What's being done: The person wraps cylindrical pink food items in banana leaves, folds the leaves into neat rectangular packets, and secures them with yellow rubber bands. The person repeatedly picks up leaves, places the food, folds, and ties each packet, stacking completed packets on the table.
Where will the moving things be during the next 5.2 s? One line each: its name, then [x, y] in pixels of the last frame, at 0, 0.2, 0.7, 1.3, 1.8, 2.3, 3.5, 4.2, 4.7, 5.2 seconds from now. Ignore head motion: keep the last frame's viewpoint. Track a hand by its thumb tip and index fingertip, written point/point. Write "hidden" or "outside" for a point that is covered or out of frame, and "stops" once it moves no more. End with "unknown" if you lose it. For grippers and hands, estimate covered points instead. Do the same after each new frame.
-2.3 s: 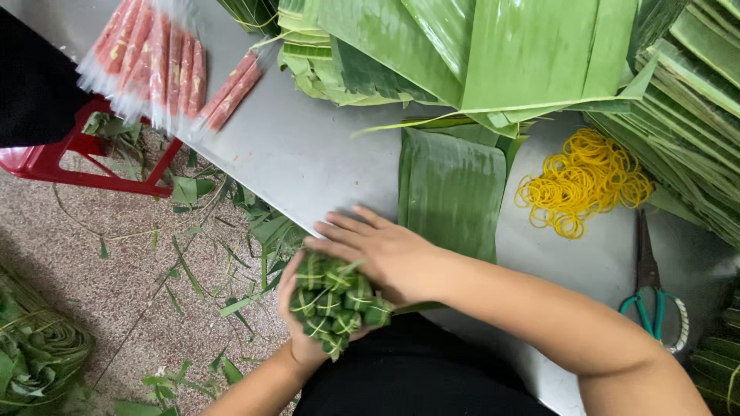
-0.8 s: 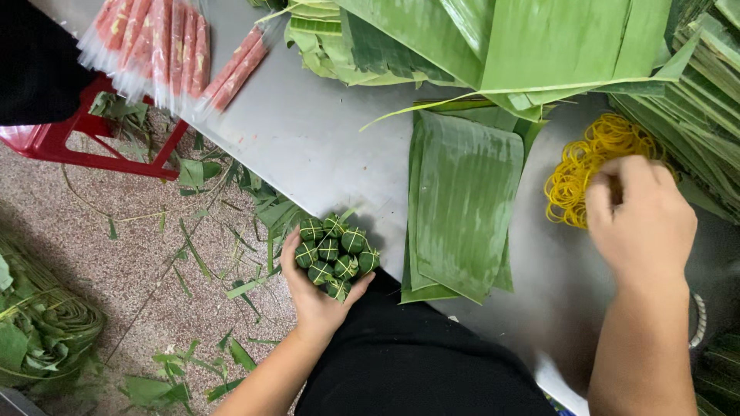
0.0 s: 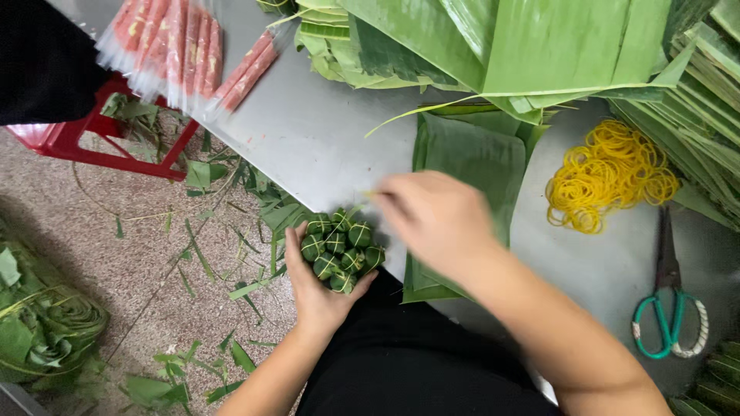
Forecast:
bundle of banana leaf packets: [340, 250] [337, 277] [344, 248] [335, 251] [325, 164] [323, 110] [338, 103] stops
yellow rubber band: [370, 195] [361, 223] [341, 282] [370, 278] [333, 154] [351, 139] hidden hidden hidden hidden
light green banana leaf piece: [575, 44] [575, 44] [575, 44] [575, 44] [575, 44] [577, 38] [593, 181] [371, 138] [310, 159] [137, 174]
left hand: [372, 274]/[288, 229] [367, 276]/[307, 228] [375, 276]/[307, 229] [372, 270]/[298, 240] [360, 198]/[287, 141] [347, 142]/[264, 88] [323, 149]/[332, 122] [361, 175]/[399, 131] [305, 156]/[315, 139] [83, 170]/[112, 137]
right hand: [384, 204]/[389, 193] [291, 234]/[290, 225] [381, 294]/[376, 296] [376, 232]/[366, 234] [390, 177]/[360, 133] [498, 101]/[468, 105] [624, 356]/[556, 356] [449, 218]/[433, 245] [459, 224]/[447, 233] [731, 160]/[680, 180]

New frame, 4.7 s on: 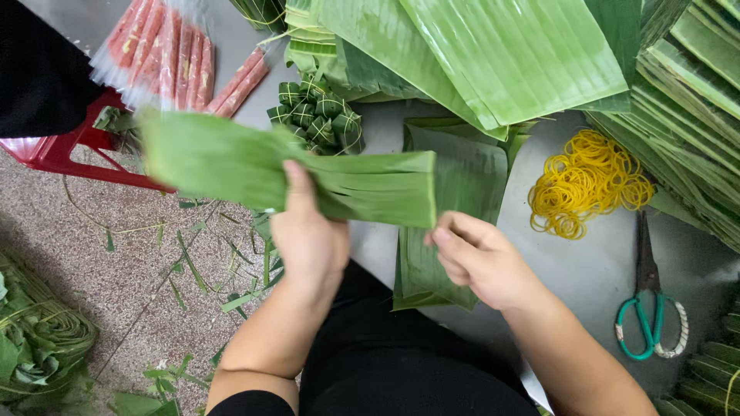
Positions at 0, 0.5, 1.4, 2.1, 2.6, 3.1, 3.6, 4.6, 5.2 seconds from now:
light green banana leaf piece: [295, 171] [120, 189] [422, 254] [457, 229] [453, 219] [452, 216] [456, 219] [461, 211] [457, 205]
pink food stick in plastic: [243, 89] [243, 89] [243, 89] [243, 89] [257, 87] [268, 133] [437, 231] hidden hidden
left hand: [290, 168]/[301, 151] [66, 187]/[96, 153] [412, 207]/[430, 211] [354, 199]/[350, 177] [262, 100]/[243, 88] [270, 131]/[257, 119] [397, 218]/[417, 218] [445, 246]/[451, 230] [441, 238]/[441, 221]
right hand: [445, 231]/[433, 241] [697, 168]/[650, 187] [422, 349]/[411, 276] [485, 239]/[491, 220] [434, 272]/[420, 247] [428, 265]/[423, 243] [465, 251]/[457, 242] [466, 250]/[465, 228] [465, 242]/[463, 220]

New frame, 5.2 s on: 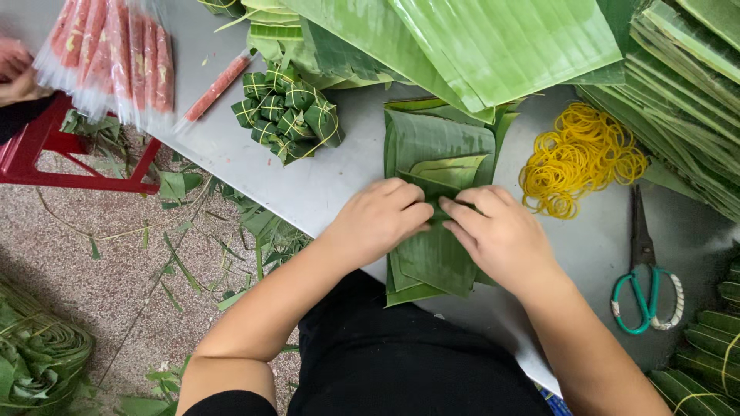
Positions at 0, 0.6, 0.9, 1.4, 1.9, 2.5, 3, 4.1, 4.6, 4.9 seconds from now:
light green banana leaf piece: [439, 191] [439, 213] [446, 237] hidden hidden hidden hidden hidden hidden hidden
dark green banana leaf wrapper: [437, 196] [437, 196] [439, 189] [442, 187] [442, 175] [443, 150] [445, 211] [436, 248] [456, 263] [457, 247]
left hand: [425, 226]/[423, 208] [429, 288]/[434, 274] [431, 258]/[439, 244] [435, 243]/[439, 222] [433, 214]/[430, 197] [433, 182]/[438, 137] [451, 236]/[453, 194] [439, 260]/[443, 204] [434, 253]/[452, 273] [435, 292]/[443, 198]
right hand: [450, 229]/[445, 205] [453, 215]/[449, 193] [463, 262]/[450, 229] [450, 246]/[450, 219] [448, 226]/[447, 203] [451, 182]/[455, 147] [477, 204]/[452, 169] [437, 270]/[435, 223] [431, 268]/[433, 236] [470, 213]/[462, 193]

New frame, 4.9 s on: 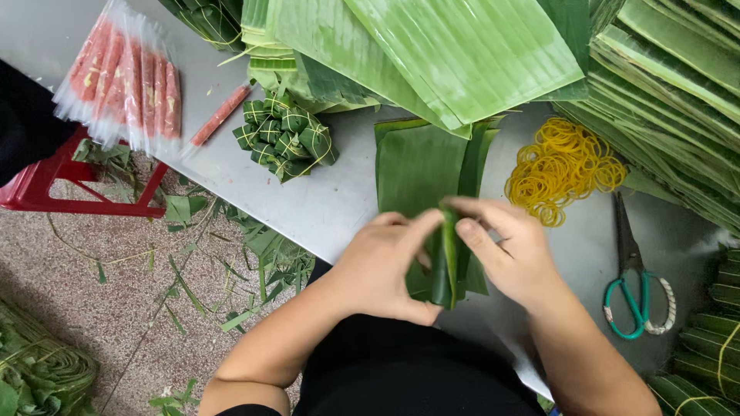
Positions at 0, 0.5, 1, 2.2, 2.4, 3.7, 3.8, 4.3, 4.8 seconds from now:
bundle of banana leaf packets: [284, 135] [284, 135] [284, 135] [284, 135] [284, 135] [284, 135] [284, 135] [282, 140] [281, 165]
dark green banana leaf wrapper: [445, 258] [455, 267] [448, 227] [441, 196] [391, 156] [390, 239] [376, 207] [317, 152] hidden
yellow rubber band: hidden hidden hidden [428, 201] [424, 202] [397, 239] [381, 204] hidden hidden
left hand: [430, 303]/[434, 211] [449, 313]/[453, 214] [448, 271]/[443, 175] [435, 233]/[450, 164] [394, 178]/[419, 131] [396, 300]/[392, 182] [379, 255]/[342, 162] [331, 210]/[314, 196] [328, 196]/[242, 157]
right hand: [462, 225]/[453, 205] [459, 222]/[451, 229] [559, 163]/[562, 158] [439, 240]/[450, 238] [442, 265]/[448, 256] [411, 230]/[394, 191] [386, 213]/[383, 159] [309, 182]/[278, 153] [314, 232]/[304, 178]

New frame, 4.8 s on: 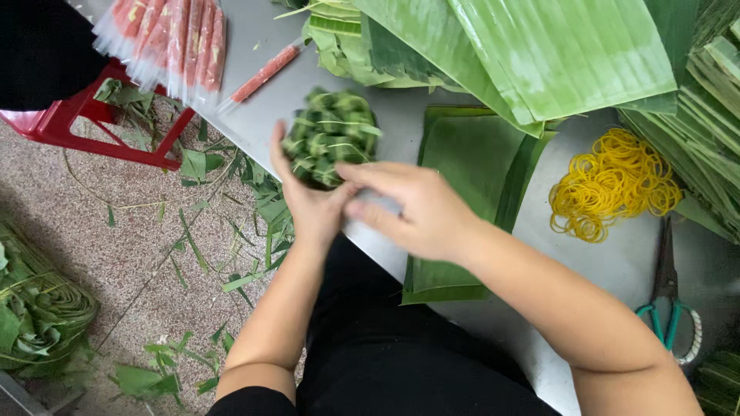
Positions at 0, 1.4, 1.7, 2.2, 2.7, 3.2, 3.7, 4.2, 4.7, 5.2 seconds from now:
bundle of banana leaf packets: [331, 139] [463, 201] [463, 200] [454, 202] [447, 201] [450, 201] [450, 201] [470, 211] [470, 238] [468, 224]
teal-handled scissors: [666, 296] [666, 296] [672, 304] [640, 331] [512, 315] [656, 285] [685, 276] stops
left hand: [369, 178]/[287, 124] [474, 240]/[479, 233] [472, 242]/[475, 233] [456, 249]/[457, 241] [457, 255]/[456, 246] [275, 191]/[263, 178] [401, 230]/[433, 211] [440, 238]/[412, 213] [453, 281]/[463, 183] [449, 257]/[444, 170]
right hand: [358, 213]/[353, 156] [648, 299]/[683, 297] [642, 335]/[675, 325] [595, 344]/[609, 336] [542, 317]/[509, 366] [629, 306]/[668, 305] [516, 227]/[511, 193] [501, 214]/[531, 214] [457, 286]/[486, 192] [469, 266]/[491, 174]

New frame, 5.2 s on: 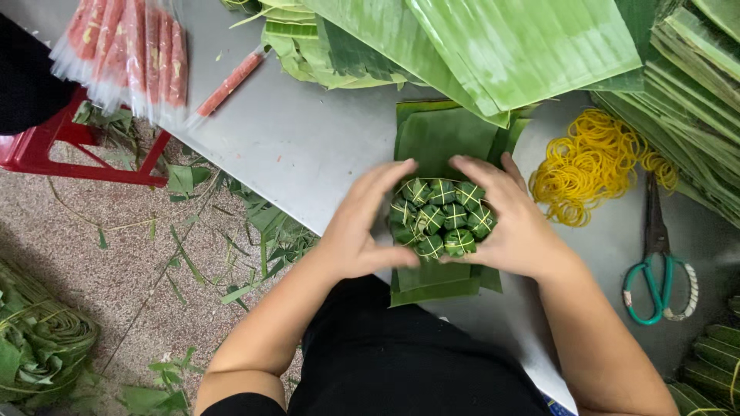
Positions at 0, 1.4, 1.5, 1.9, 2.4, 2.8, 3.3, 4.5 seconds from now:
bundle of banana leaf packets: [441, 216] [438, 211] [436, 211] [435, 220] [160, 3] hidden hidden hidden
bunch of large banana leaves: [501, 52] [501, 52] [501, 52] [501, 52] [501, 52] [501, 52] [501, 52] [407, 78]
left hand: [422, 251]/[407, 166] [432, 258]/[426, 168] [423, 255]/[420, 172] [419, 283]/[403, 180] [253, 44]/outside outside outside [393, 128]/[397, 105]
right hand: [447, 257]/[459, 164] [444, 246]/[449, 169] [444, 247]/[449, 170] [438, 271]/[445, 191] [434, 225]/[431, 183] [431, 218]/[427, 190] [467, 175]/[472, 163] [435, 217]/[452, 195]

